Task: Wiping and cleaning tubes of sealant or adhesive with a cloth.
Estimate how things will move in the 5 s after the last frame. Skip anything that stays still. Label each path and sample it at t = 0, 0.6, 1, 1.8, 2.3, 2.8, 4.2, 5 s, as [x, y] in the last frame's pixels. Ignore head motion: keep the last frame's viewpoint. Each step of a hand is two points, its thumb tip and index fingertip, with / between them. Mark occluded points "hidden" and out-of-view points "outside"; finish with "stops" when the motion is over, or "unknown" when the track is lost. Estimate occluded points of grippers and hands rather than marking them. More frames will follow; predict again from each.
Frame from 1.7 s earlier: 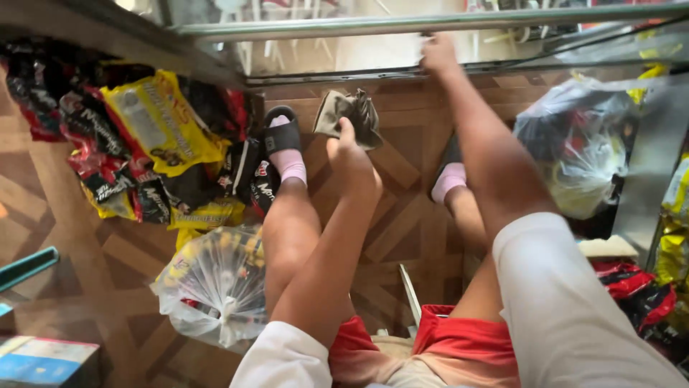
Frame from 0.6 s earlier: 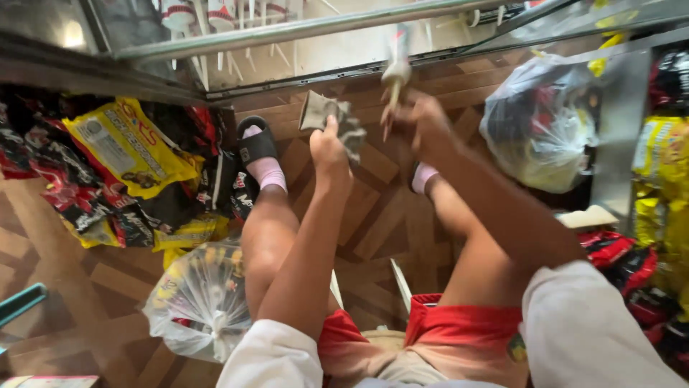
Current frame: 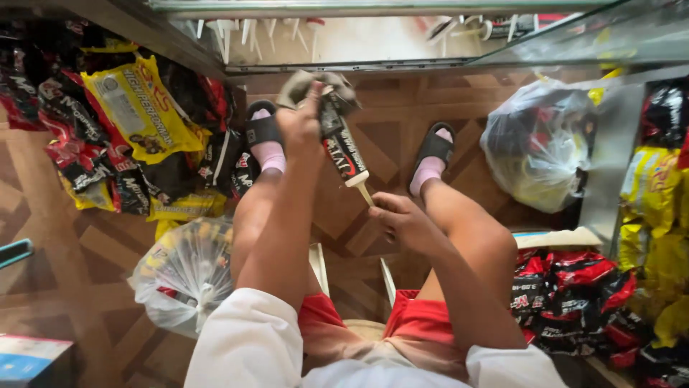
olive-grey cleaning cloth: [318, 92] [396, 134] [320, 115] [380, 135] [385, 181] hidden [341, 84] [358, 108]
black tube with nozzle: [342, 149] [373, 92] [340, 149] [370, 99] [427, 118] [400, 81] hidden hidden
white and red tube with nozzle: hidden [406, 32] [406, 32] [406, 32] [406, 32] [406, 32] [411, 37] [324, 91]
left hand: [324, 76]/[315, 76] [401, 110]/[394, 118] [334, 107]/[326, 113] [401, 130]/[381, 137] [402, 126]/[392, 169] [353, 174]/[346, 178] [352, 102]/[352, 89] [338, 93]/[338, 104]
right hand: [369, 205]/[371, 211] [382, 155]/[379, 171] [370, 191]/[367, 177] [380, 172]/[379, 170] [417, 126]/[411, 125] [401, 78]/[390, 74] [421, 39]/[424, 45] [379, 168]/[382, 171]

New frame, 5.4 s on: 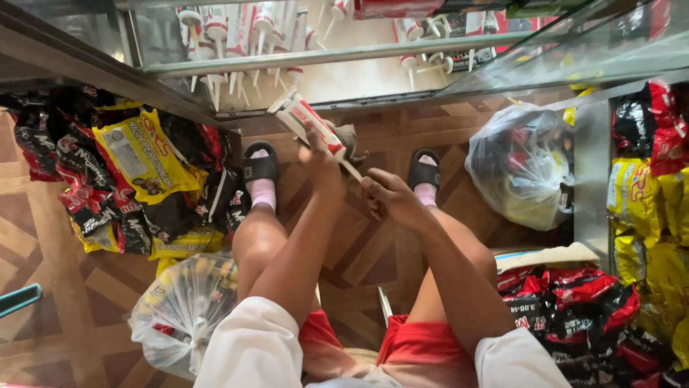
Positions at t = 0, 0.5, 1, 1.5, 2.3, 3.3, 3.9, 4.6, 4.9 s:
olive-grey cleaning cloth: [342, 140] [360, 157] [355, 160] [326, 137] [310, 136] [313, 135] [355, 144] [316, 149] [286, 132]
white and red tube with nozzle: [308, 125] [326, 131] [318, 139] [330, 167] [317, 166] [320, 156] [330, 140] [318, 115] hidden
left hand: [319, 120]/[327, 133] [339, 131]/[339, 139] [342, 135]/[333, 146] [311, 129]/[311, 133] [293, 132]/[298, 138] [288, 132]/[303, 135] [330, 141]/[339, 148] [334, 146]/[336, 145] [295, 142]/[294, 131]
right hand: [363, 187]/[368, 194] [358, 183]/[365, 196] [357, 196]/[358, 197] [360, 199]/[363, 209] [356, 190]/[361, 208] [362, 190]/[359, 181] [367, 183]/[368, 177] [339, 154]/[339, 153] [273, 76]/[275, 67]

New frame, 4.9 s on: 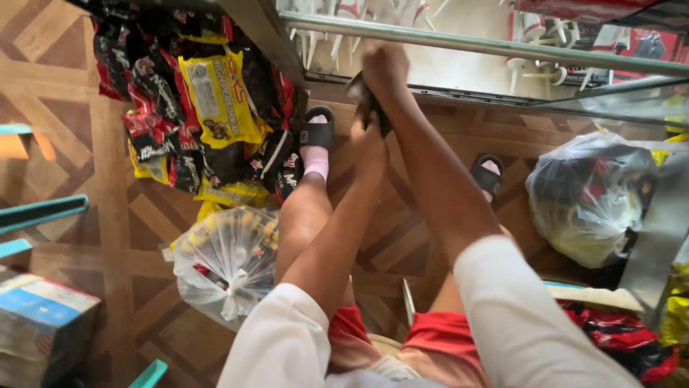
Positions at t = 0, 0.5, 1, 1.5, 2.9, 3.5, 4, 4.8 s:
olive-grey cleaning cloth: [366, 102] [397, 110] [433, 119] [415, 140] [445, 171] [400, 120] [448, 156] [363, 102]
white and red tube with nozzle: hidden hidden hidden [443, 89] [453, 114] [396, 143] [431, 112] [381, 140]
left hand: [373, 116]/[373, 103] [392, 118]/[392, 108] [422, 116]/[422, 131] [406, 112]/[422, 116] [460, 136]/[458, 144] [388, 111]/[382, 115] [453, 148]/[443, 145] [354, 98]/[351, 112]
right hand: [367, 37]/[370, 28] [456, 74]/[457, 74] [482, 78]/[484, 85] [434, 147]/[430, 159] [460, 169]/[454, 182] [426, 198]/[427, 192] [436, 176]/[426, 178] [425, 188]/[421, 162]

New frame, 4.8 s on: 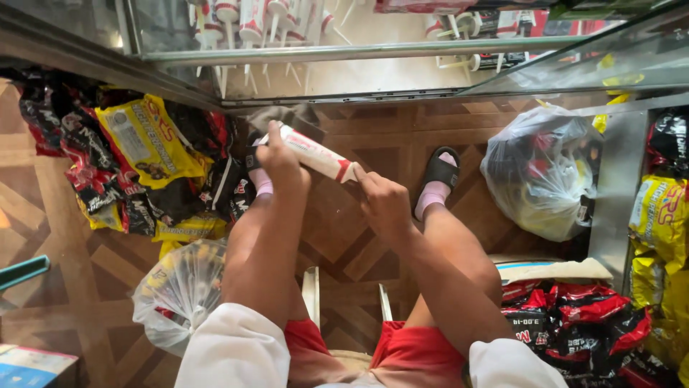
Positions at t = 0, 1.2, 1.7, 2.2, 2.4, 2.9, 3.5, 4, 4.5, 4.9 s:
olive-grey cleaning cloth: [289, 119] [371, 194] [339, 223] [329, 217] [330, 215] [338, 202] [358, 173] [328, 147] [371, 160] [285, 132]
white and red tube with nozzle: [312, 153] [406, 132] [380, 133] hidden hidden hidden hidden hidden hidden hidden
black tube with nozzle: [502, 60] [502, 60] hidden hidden hidden hidden [366, 137] [316, 160] [351, 136] [319, 183]
left hand: [276, 116]/[281, 129] [379, 153]/[379, 184] [352, 212]/[343, 215] [336, 202]/[332, 203] [337, 207]/[329, 205] [335, 210]/[326, 208] [333, 144]/[356, 165] [312, 122]/[316, 136] [373, 157]/[360, 160] [291, 122]/[284, 126]
right hand: [364, 193]/[354, 168] [401, 143]/[403, 130] [378, 133]/[377, 133] [326, 72]/[325, 76] [396, 80]/[400, 76] [441, 79]/[440, 75] [359, 197]/[361, 189] [359, 228]/[358, 207] [358, 192]/[357, 202] [348, 226]/[344, 227]

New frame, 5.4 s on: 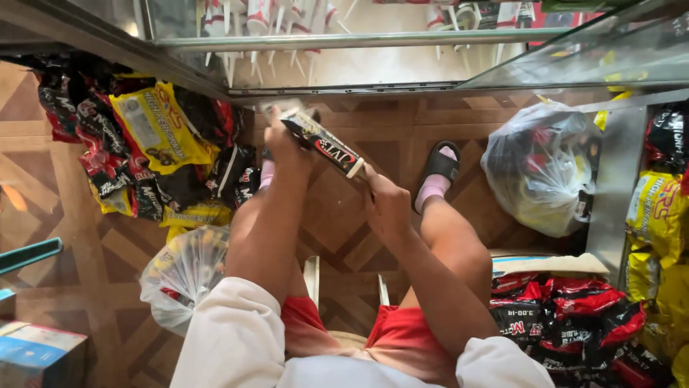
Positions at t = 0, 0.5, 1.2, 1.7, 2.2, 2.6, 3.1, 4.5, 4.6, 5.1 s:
olive-grey cleaning cloth: [296, 116] [325, 105] [314, 112] [340, 166] [311, 125] [320, 139] [334, 148] [381, 162] [370, 168] [360, 136]
black tube with nozzle: [323, 142] [325, 128] [315, 133] [341, 121] [319, 6] hidden hidden hidden hidden hidden
white and red gear oil tube: hidden hidden hidden hidden hidden hidden hidden [368, 148] [366, 150] [347, 124]
left hand: [276, 94]/[292, 107] [310, 105]/[316, 107] [311, 113]/[307, 119] [330, 139]/[332, 144] [316, 134]/[311, 136] [322, 148]/[313, 148] [335, 160]/[322, 159] [382, 161]/[378, 150] [383, 162]/[380, 158] [364, 126]/[362, 130]
right hand: [365, 184]/[363, 161] [369, 191]/[363, 158] [353, 204]/[350, 179] [369, 133]/[364, 133] [327, 8]/[316, 17] outside outside [380, 175]/[387, 164] [381, 173]/[387, 166] [370, 181]/[387, 173]

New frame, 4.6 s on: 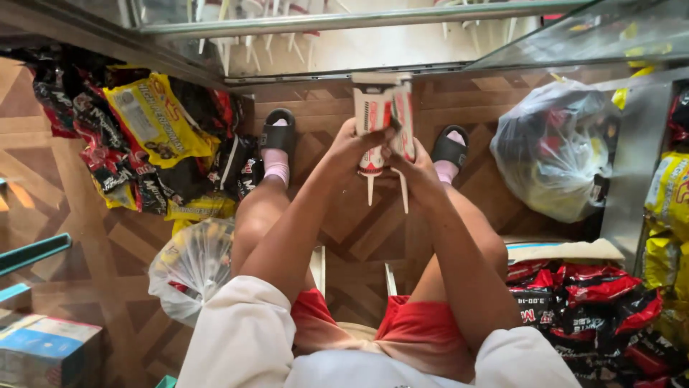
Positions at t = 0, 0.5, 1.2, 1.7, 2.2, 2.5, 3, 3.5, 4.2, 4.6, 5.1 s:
olive-grey cleaning cloth: [377, 140] [366, 108] [321, 99] [348, 106] [316, 83] [395, 129] [358, 123] [321, 105] [356, 108] [380, 114] [355, 97]
white and red gear oil tube: [372, 121] [352, 95] [337, 117] [356, 120] [334, 134] [365, 82] [369, 104] hidden hidden hidden hidden
white and red gear oil tube: [403, 121] [402, 114] [389, 116] [388, 110] [357, 125] [367, 130] [395, 112] [350, 83] [329, 110] [366, 93] [365, 135]
left hand: [390, 133]/[387, 129] [370, 96]/[368, 102] [332, 87]/[320, 91] [367, 114]/[374, 98] [330, 92]/[318, 60] [354, 95]/[352, 86] [372, 117]/[365, 136] [331, 106]/[333, 106] [340, 90]/[336, 98] [382, 126]/[380, 99] [376, 106]/[349, 71]
right hand: [387, 146]/[394, 140] [377, 154]/[394, 146] [374, 155]/[389, 144] [373, 158]/[378, 147] [352, 185]/[354, 164] [359, 168]/[371, 136] [368, 149]/[383, 141] [336, 126]/[349, 106] [339, 156]/[344, 149] [397, 135]/[378, 137] [378, 145]/[365, 136]

